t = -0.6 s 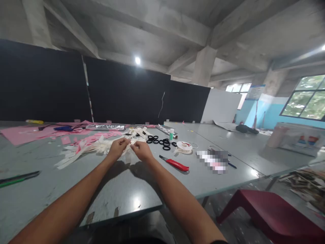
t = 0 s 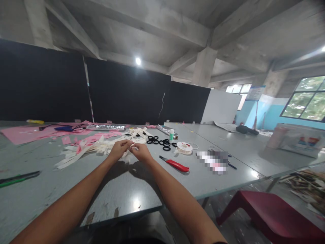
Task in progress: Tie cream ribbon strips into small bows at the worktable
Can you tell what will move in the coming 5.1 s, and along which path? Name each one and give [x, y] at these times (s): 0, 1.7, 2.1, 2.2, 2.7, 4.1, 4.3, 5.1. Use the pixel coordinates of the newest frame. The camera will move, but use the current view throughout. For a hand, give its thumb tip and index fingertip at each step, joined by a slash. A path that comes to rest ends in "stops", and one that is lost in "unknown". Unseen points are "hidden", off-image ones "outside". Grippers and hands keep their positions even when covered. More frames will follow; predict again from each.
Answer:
cream ribbon bow: [130, 148] [134, 144] [135, 143] [135, 143] [137, 143] [134, 143] [132, 142] [135, 144]
right hand: [129, 149]/[129, 150] [137, 142]/[136, 146] [141, 139]/[137, 141] [142, 139]/[138, 140] [142, 138]/[138, 142] [135, 143]/[135, 145] [134, 145]/[133, 145] [137, 141]/[137, 142]

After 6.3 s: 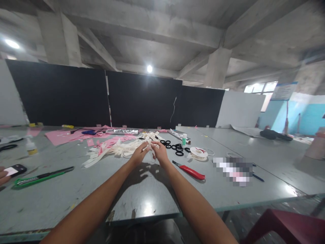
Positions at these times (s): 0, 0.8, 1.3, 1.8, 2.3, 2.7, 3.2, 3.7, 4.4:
left hand: [150, 147]/[151, 143] [146, 142]/[146, 140] [147, 143]/[146, 139] [152, 148]/[150, 142] [151, 148]/[149, 142] [149, 145]/[149, 142] [151, 147]/[151, 142] [149, 146]/[149, 144] [146, 146]/[150, 142]

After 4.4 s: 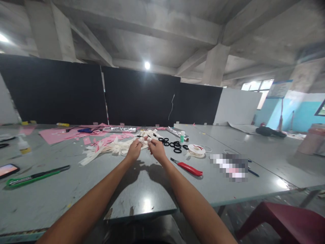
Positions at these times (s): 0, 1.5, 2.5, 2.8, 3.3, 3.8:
cream ribbon bow: [145, 143] [150, 135] [153, 163] [153, 165] [152, 170] [150, 166]
left hand: [143, 144]/[148, 140] [150, 142]/[149, 126] [154, 169]/[147, 148] [146, 170]/[147, 150] [155, 171]/[153, 155] [149, 167]/[141, 149]
right hand: [148, 143]/[146, 146] [155, 138]/[152, 127] [157, 164]/[156, 147] [165, 164]/[157, 146] [154, 175]/[156, 149] [153, 168]/[155, 146]

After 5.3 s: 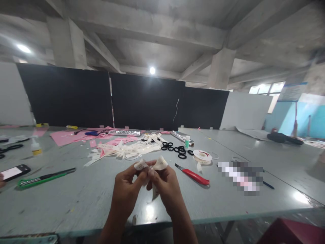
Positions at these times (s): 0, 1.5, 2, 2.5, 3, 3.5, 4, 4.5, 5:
cream ribbon bow: [151, 167] [150, 173] [154, 162] [151, 148] [150, 154] [151, 155] [150, 152] [148, 149] [149, 154]
left hand: [147, 168]/[147, 160] [150, 169]/[146, 176] [154, 161]/[150, 163] [146, 144]/[145, 145] [149, 151]/[146, 154] [148, 148]/[147, 154] [149, 152]/[148, 152] [144, 148]/[145, 145] [149, 148]/[147, 152]
right hand: [151, 170]/[150, 165] [151, 175]/[150, 177] [154, 161]/[153, 161] [159, 146]/[160, 151] [152, 153]/[155, 156] [155, 149]/[157, 155] [152, 151]/[153, 151] [155, 151]/[154, 150] [154, 152]/[152, 154]

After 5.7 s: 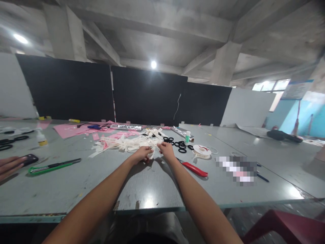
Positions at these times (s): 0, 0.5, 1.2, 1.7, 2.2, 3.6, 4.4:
cream ribbon bow: [155, 150] [154, 146] [152, 147] [152, 157] [151, 157] [151, 156] [149, 155]
right hand: [158, 143]/[161, 148] [157, 145]/[157, 145] [155, 147]/[153, 151] [155, 156]/[154, 155] [160, 152]/[157, 148] unknown

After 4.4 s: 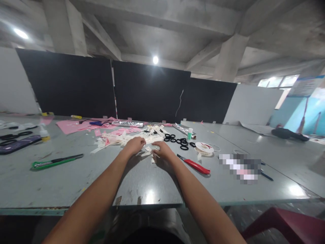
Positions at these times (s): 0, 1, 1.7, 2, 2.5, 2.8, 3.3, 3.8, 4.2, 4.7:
left hand: [144, 144]/[146, 145] [154, 149]/[153, 148] [141, 145]/[146, 140] [148, 149]/[150, 144] [139, 143]/[144, 138] [142, 147]/[144, 144] [143, 145]/[145, 141] [164, 147]/[163, 147] [161, 141]/[162, 142] [157, 141]/[157, 143]

